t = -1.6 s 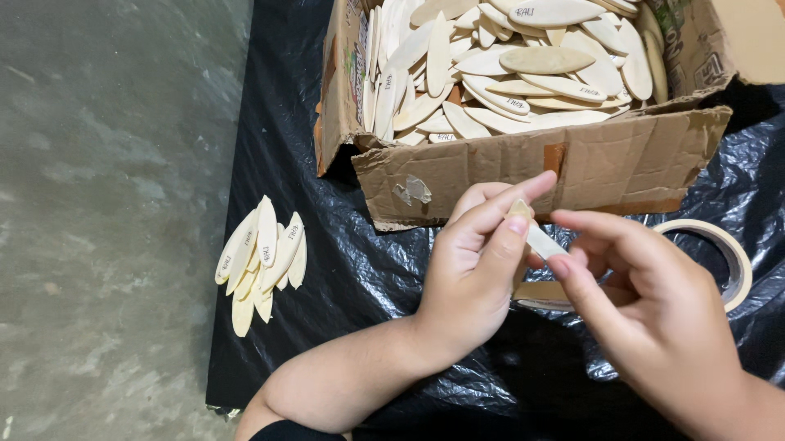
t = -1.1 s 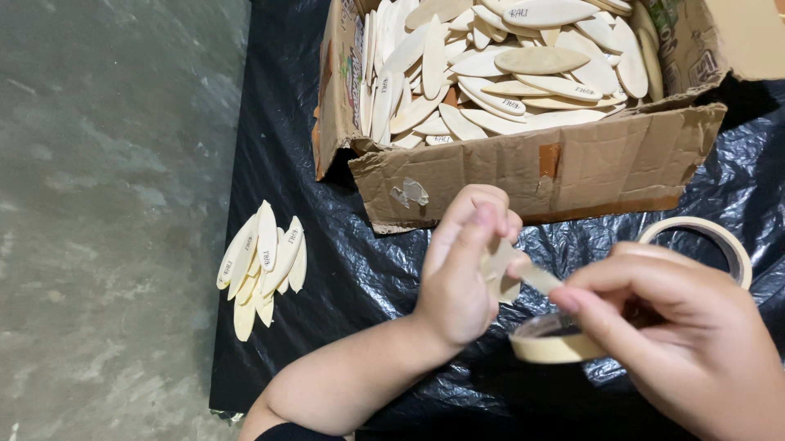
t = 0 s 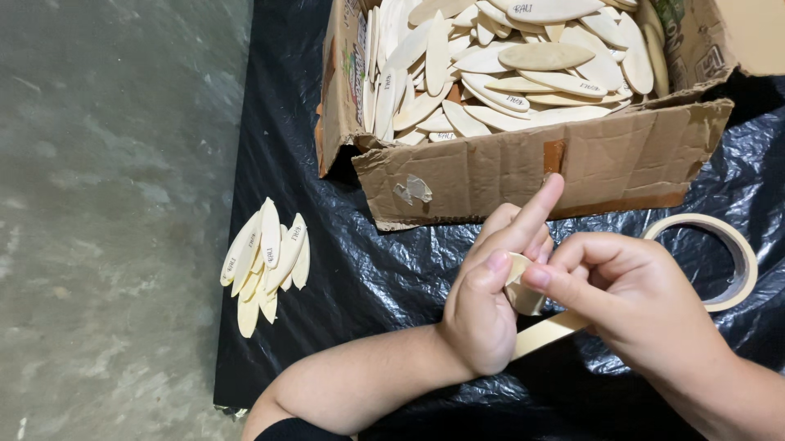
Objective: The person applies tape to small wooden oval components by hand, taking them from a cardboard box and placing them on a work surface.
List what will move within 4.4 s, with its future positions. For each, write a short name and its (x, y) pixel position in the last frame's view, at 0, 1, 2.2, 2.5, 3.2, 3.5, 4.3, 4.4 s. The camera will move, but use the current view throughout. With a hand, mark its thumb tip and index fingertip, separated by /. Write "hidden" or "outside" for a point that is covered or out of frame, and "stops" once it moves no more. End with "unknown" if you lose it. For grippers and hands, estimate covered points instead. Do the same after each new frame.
masking tape roll: (562, 326) (561, 328) (562, 332) (561, 330) (558, 329) (561, 314) (547, 299) (545, 302)
pale wooden oval: (521, 283) (521, 285) (525, 288) (526, 286) (527, 285) (531, 256) (506, 216) (508, 218)
left hand: (499, 249)/(551, 182) (504, 246)/(566, 192) (513, 256)/(570, 199) (540, 257)/(568, 193) (518, 253)/(577, 192) (536, 222)/(561, 199) (516, 196)/(514, 186) (517, 200)/(516, 187)
right hand: (533, 272)/(551, 297) (539, 268)/(554, 294) (536, 273)/(561, 297) (539, 267)/(569, 298) (539, 262)/(565, 289) (549, 238)/(569, 268) (535, 245)/(564, 242) (533, 245)/(560, 247)

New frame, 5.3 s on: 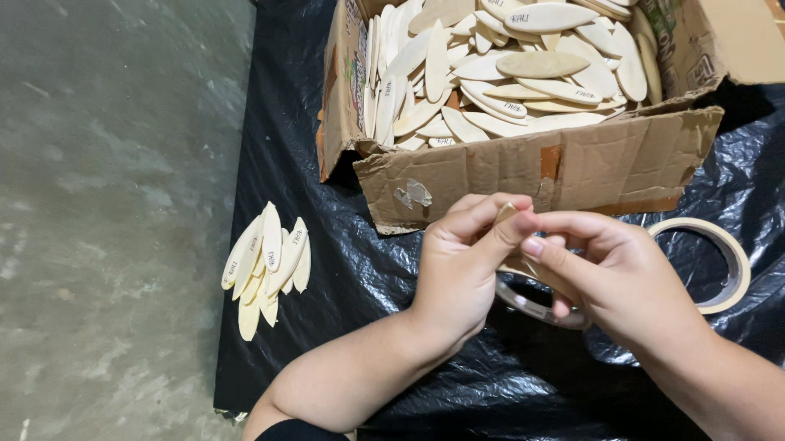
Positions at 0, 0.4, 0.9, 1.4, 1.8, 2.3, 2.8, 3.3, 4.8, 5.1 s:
masking tape roll: (548, 294) (550, 296) (580, 273) (604, 257) (619, 238) (595, 242) (596, 242) (599, 244) (575, 259) (590, 246)
pale wooden oval: (510, 233) (517, 233) (523, 234) (527, 206) (509, 203) (525, 210) (528, 213) (529, 219) (504, 240) (507, 239)
left hand: (527, 218)/(528, 209) (538, 216)/(537, 204) (553, 245)/(549, 226) (528, 208)/(529, 197) (519, 203)/(518, 190) (527, 209)/(528, 199) (531, 215)/(531, 205) (538, 222)/(539, 212) (505, 252)/(510, 240) (522, 239)/(536, 231)
right hand: (531, 247)/(514, 230) (534, 242)/(520, 235) (560, 246)/(548, 241) (558, 244)/(590, 209) (563, 231)/(566, 228) (568, 214)/(571, 218) (575, 209)/(574, 211) (576, 208)/(580, 211) (536, 258)/(538, 251) (538, 241)/(559, 201)

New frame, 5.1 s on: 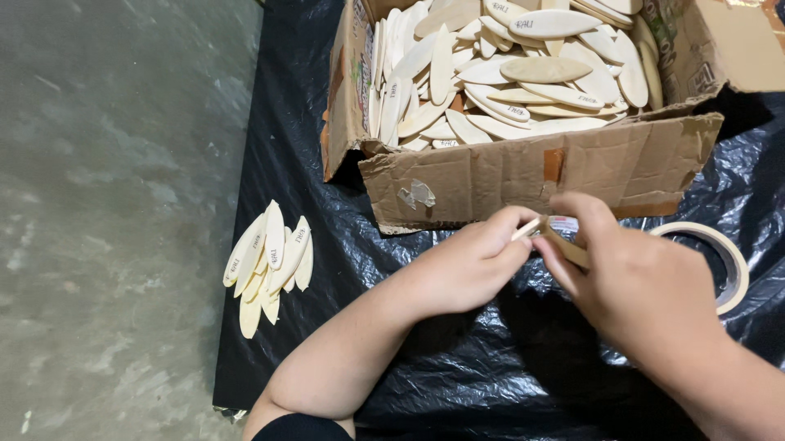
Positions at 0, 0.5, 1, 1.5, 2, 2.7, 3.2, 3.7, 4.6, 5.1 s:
masking tape roll: (595, 247) (606, 229) (611, 234) (610, 234) (606, 235) (597, 247) (605, 227) (605, 232) stops
pale wooden oval: (513, 239) (517, 229) (522, 235) (519, 238) (523, 247) (530, 271) (531, 266) (533, 261) (526, 250) (525, 253)
left hand: (528, 239)/(542, 232) (530, 227)/(558, 225) (530, 237)/(564, 242) (531, 239)/(523, 264) (532, 248)/(555, 253) (538, 254)/(542, 297) (545, 255)/(542, 295) (548, 257)/(542, 286) (529, 243)/(520, 278) (530, 253)/(522, 280)
right hand: (543, 242)/(564, 202) (559, 228)/(592, 241) (557, 220)/(605, 256) (555, 220)/(602, 252) (555, 232)/(603, 256) (563, 265)/(592, 259) (565, 259)/(594, 262) (565, 257)/(598, 267) (560, 248)/(598, 262) (558, 242)/(596, 256)

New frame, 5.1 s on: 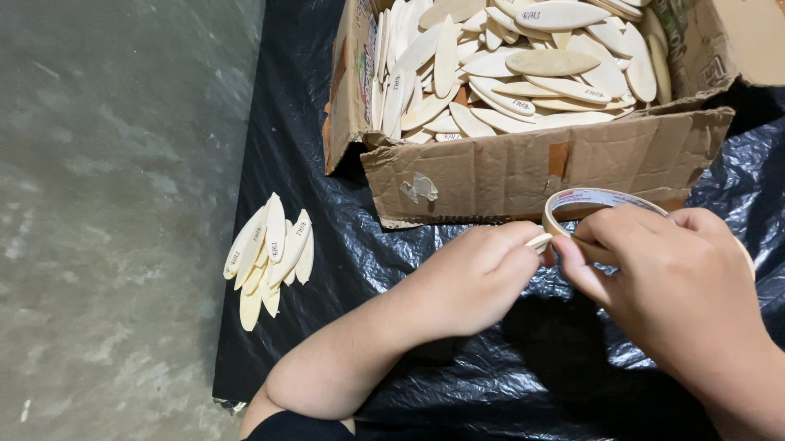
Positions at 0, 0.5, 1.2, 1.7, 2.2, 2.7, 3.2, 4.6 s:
masking tape roll: (608, 228) (617, 229) (624, 228) (646, 224) (644, 226) (605, 256) (568, 271) (586, 210)
pale wooden oval: (527, 247) (532, 242) (540, 252) (544, 277) (540, 264) (521, 248) (506, 254) (516, 226)
left hand: (533, 247)/(524, 274) (533, 227)/(531, 261) (538, 253)/(561, 274) (562, 288)/(608, 241) (554, 259)/(588, 240) (543, 249)/(553, 250) (518, 248)/(524, 255) (542, 218)/(555, 207)
right hand: (561, 237)/(599, 251) (570, 239)/(602, 255) (573, 229)/(615, 250) (598, 222)/(634, 252) (596, 230)/(632, 260) (573, 254)/(573, 249) (548, 269)/(550, 259) (560, 219)/(580, 210)

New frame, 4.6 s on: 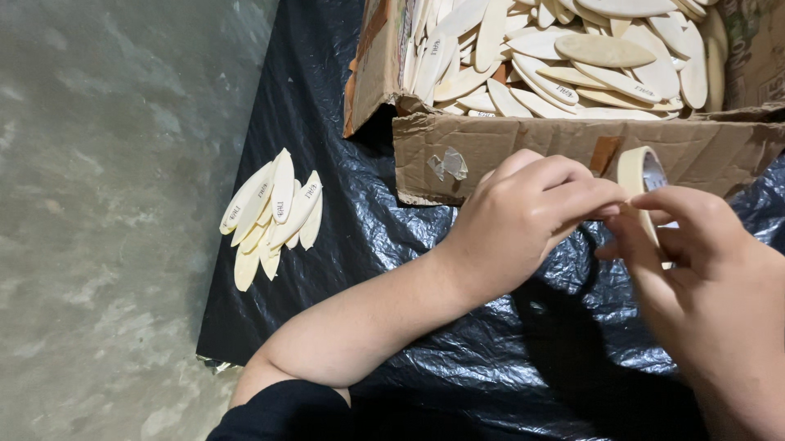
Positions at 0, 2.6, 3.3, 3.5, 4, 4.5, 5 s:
masking tape roll: (648, 206) (769, 227) (542, 328) (542, 313) (515, 295) (564, 278) (572, 271)
pale wooden oval: (586, 211) hidden (296, 187) stops
left hand: (599, 208)/(619, 198) (327, 160)/(315, 140) (524, 282)/(537, 268) (520, 260)/(536, 248) (506, 262)/(513, 246) (551, 298)/(584, 266) (578, 262)/(587, 226)
right hand: (615, 212)/(640, 205) (783, 224)/(760, 257) (567, 275)/(562, 287) (597, 271)/(586, 279) (617, 281)/(601, 291) (610, 263)/(599, 264) (569, 255)/(628, 179)

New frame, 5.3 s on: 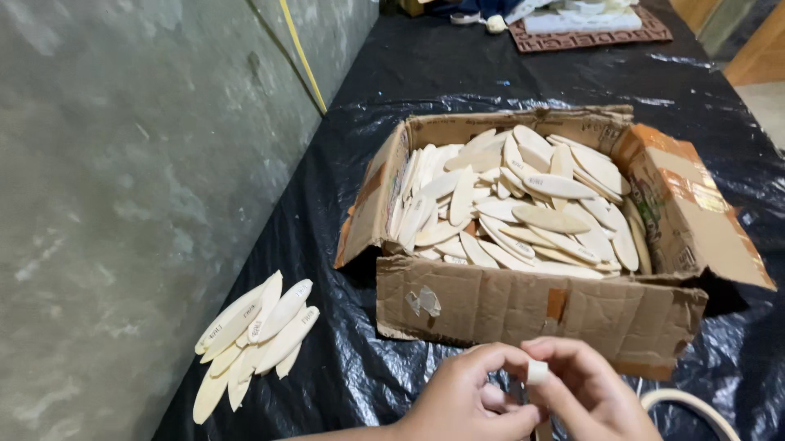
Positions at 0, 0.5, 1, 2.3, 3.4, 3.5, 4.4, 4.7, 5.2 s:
masking tape roll: (535, 414) (559, 409) (603, 416) (639, 421) outside stops
pale wooden oval: hidden hidden hidden (544, 260) (495, 395) (495, 396) (488, 410) stops
left hand: (539, 404)/(539, 377) (532, 372)/(528, 329) (537, 231)/(565, 241) (543, 254)/(555, 278) (489, 366)/(520, 356) (490, 366)/(522, 359) (484, 361)/(512, 356) (489, 375)/(516, 360) (503, 385)/(517, 360)
right hand: (537, 376)/(530, 352) (608, 356)/(591, 353) (635, 333)/(626, 352) (662, 324)/(650, 336) (507, 378)/(514, 405) (506, 378)/(515, 404) (506, 378)/(509, 403) (504, 378)/(509, 404) (504, 382)/(512, 411)

